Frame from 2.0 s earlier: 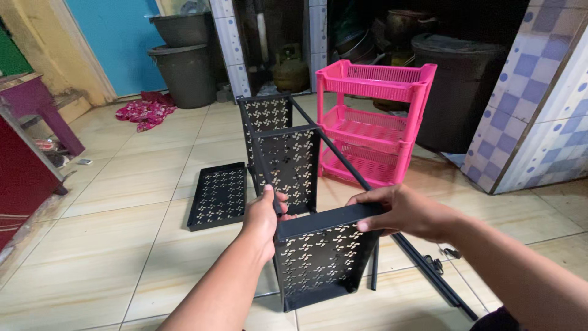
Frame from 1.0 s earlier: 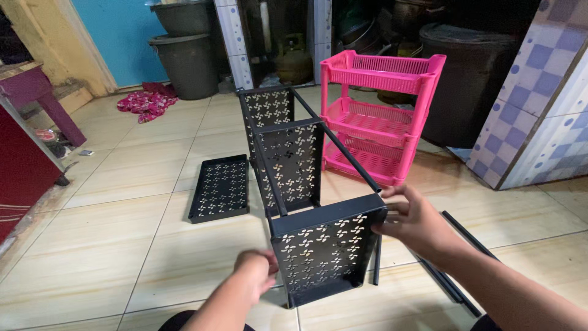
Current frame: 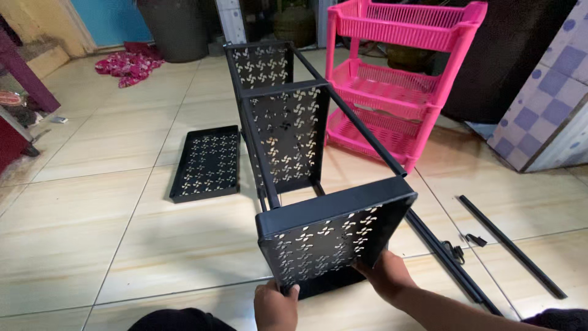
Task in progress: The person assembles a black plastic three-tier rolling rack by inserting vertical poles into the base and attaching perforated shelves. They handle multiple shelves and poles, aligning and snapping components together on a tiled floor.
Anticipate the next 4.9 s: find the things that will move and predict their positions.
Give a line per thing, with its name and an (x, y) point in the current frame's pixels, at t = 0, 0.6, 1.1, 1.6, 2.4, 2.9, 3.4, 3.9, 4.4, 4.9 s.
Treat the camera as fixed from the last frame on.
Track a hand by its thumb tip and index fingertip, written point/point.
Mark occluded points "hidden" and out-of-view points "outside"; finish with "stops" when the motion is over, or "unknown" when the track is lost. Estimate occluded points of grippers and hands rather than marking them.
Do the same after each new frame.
black perforated shelf tray: (329, 241) (326, 227) (334, 210) (505, 187) (475, 235) (487, 221) stops
black perforated shelf tray: (208, 164) (208, 164) (208, 164) (208, 164) (208, 164) (208, 164) (208, 164) (199, 158) (220, 188) (242, 217)
black rack frame with poles and two shelves: (287, 133) (286, 123) (300, 110) (300, 124) stops
left hand: (298, 283)/(285, 280) (281, 276)/(275, 268) (290, 284)/(285, 271) (303, 307)/(302, 290) (288, 304)/(290, 294) (272, 260)/(272, 255) (220, 204)/(212, 190) (219, 198)/(211, 182) (259, 218)/(255, 221) (236, 233)/(237, 234)
right hand: (352, 256)/(360, 242) (365, 248)/(362, 244) (369, 244)/(371, 240) (448, 270)/(448, 264) (447, 273)/(452, 283) (318, 245)/(313, 237) (253, 209)/(253, 203) (263, 212)/(263, 207) (271, 221)/(274, 235) (290, 243)/(284, 251)

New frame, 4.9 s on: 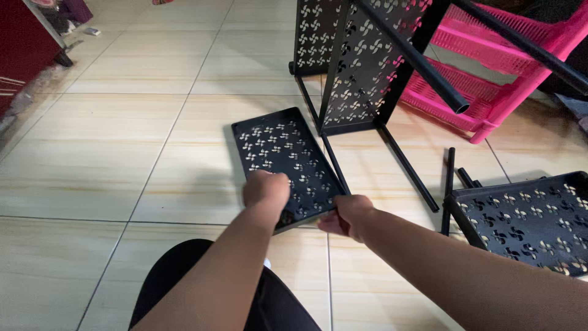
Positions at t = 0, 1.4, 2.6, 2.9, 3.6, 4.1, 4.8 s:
black perforated shelf tray: (287, 165) (458, 205) (575, 193) (572, 202) (578, 222) (574, 230) (440, 205)
black rack frame with poles and two shelves: (372, 69) (372, 69) (386, 65) (388, 67) (385, 74) (396, 66) (366, 72)
left hand: (277, 181)/(277, 183) (385, 189)/(379, 179) (427, 126)/(446, 133) (433, 130)/(448, 139) (430, 155)/(445, 161) (483, 206)/(454, 151) (374, 160)/(367, 135)
right hand: (332, 201)/(324, 209) (515, 207)/(472, 241) (527, 150)/(514, 165) (522, 154)/(508, 169) (500, 165)/(501, 178) (502, 154)/(497, 177) outside

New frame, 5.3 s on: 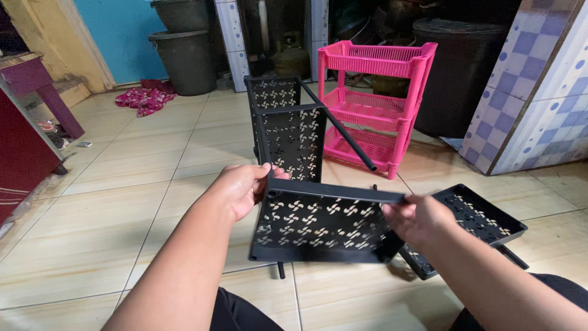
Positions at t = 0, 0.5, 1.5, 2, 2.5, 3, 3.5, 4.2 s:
black perforated shelf tray: (329, 221) (313, 225) (323, 232) (330, 224) (342, 197) (353, 180) (359, 174) (362, 222)
left hand: (266, 166)/(277, 170) (279, 161)/(290, 167) (289, 161)/(290, 167) (273, 158)/(284, 162) (270, 162)/(282, 173) (275, 163)/(282, 170) (274, 163)/(282, 171) (244, 158)/(256, 169)
right hand: (409, 196)/(400, 201) (352, 191)/(356, 188) (285, 183)/(295, 179) (315, 175)/(325, 173) (362, 149)/(367, 152) (363, 133)/(374, 130) (357, 106)/(367, 107) (422, 118)/(409, 137)

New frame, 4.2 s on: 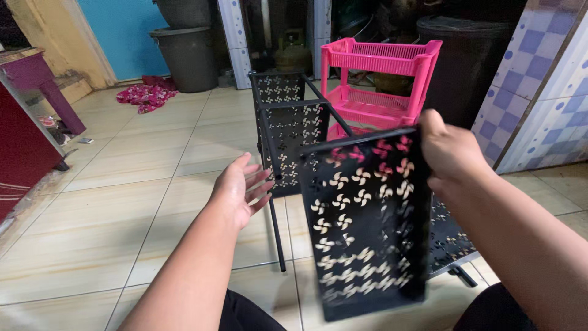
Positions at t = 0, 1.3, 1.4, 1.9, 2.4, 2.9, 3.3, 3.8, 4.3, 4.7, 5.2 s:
black perforated shelf tray: (366, 221) (340, 236) (356, 229) (339, 241) (328, 241) (343, 229) (342, 229) (336, 219) (338, 211) (330, 221) (328, 222)
black rack frame with poles and two shelves: (292, 138) (292, 138) (292, 138) (292, 138) (296, 135) (297, 135) (300, 131) (300, 128) (298, 120) (298, 130) (300, 134)
left hand: (248, 156)/(260, 167) (287, 214)/(281, 186) (290, 210)/(286, 181) (306, 211)/(295, 179) (288, 150)/(293, 158) (292, 159)/(297, 166) (293, 155)/(285, 140) (305, 193)/(298, 149) (308, 172)/(300, 141) (303, 191)/(296, 155) (294, 199)/(290, 160)
right hand: (428, 117)/(414, 136) (369, 188)/(366, 186) (318, 205)/(325, 191) (337, 204)/(331, 189) (372, 199)/(365, 196) (392, 199)/(385, 193) (387, 194)/(381, 192) (382, 187)/(377, 185) (384, 174)/(377, 174) (387, 179)/(387, 149) (383, 180)/(372, 160)

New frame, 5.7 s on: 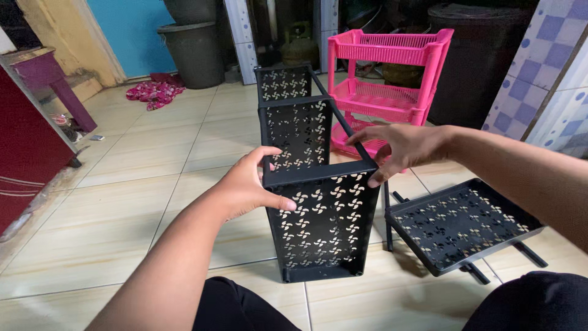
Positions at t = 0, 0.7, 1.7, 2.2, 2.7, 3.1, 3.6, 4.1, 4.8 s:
black perforated shelf tray: (320, 222) (313, 223) (303, 200) (300, 200) (308, 197) (317, 186) (305, 185) (298, 183) (315, 230)
black rack frame with poles and two shelves: (296, 133) (290, 134) (286, 119) (284, 120) (287, 115) (290, 116) (279, 116) (277, 128) (289, 158)
left hand: (291, 209)/(281, 154) (281, 191)/(258, 174) (263, 177)/(263, 153) (264, 180)/(263, 155) (341, 167)/(326, 123) (368, 150)/(351, 130) (352, 137)/(336, 128) (217, 150)/(228, 143) (360, 180)/(349, 187)
right hand: (367, 188)/(347, 140) (351, 177)/(347, 157) (327, 168)/(332, 146) (331, 170)/(337, 152) (344, 197)/(347, 187) (347, 204)/(347, 195) (347, 215)/(359, 198) (368, 165)/(362, 164) (362, 222)/(358, 214)

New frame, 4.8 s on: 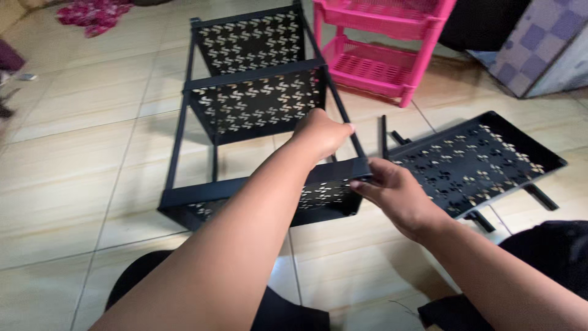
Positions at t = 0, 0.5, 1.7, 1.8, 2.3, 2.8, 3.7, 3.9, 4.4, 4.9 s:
black perforated shelf tray: (294, 195) (289, 200) (282, 206) (283, 203) (277, 171) (256, 161) (300, 163) (306, 165) (311, 159) (303, 162)
black rack frame with poles and two shelves: (257, 101) (254, 101) (250, 106) (251, 104) (226, 78) (250, 39) (231, 34) (236, 42) (235, 37) (230, 35)
left hand: (351, 128)/(337, 138) (350, 137)/(349, 142) (337, 139)/(336, 146) (335, 138)/(336, 144) (292, 68)/(301, 79) (206, 22)/(235, 47) (324, 28)/(307, 31) (352, 56)/(339, 55) (340, 40)/(336, 58) (338, 49)/(329, 55)
right hand: (353, 184)/(348, 172) (354, 187)/(344, 173) (336, 197)/(329, 171) (336, 198)/(326, 164) (342, 189)/(338, 183) (352, 134)/(347, 128) (363, 109)/(351, 85) (364, 111)/(356, 76) (360, 106)/(352, 64) (349, 107)/(337, 66)

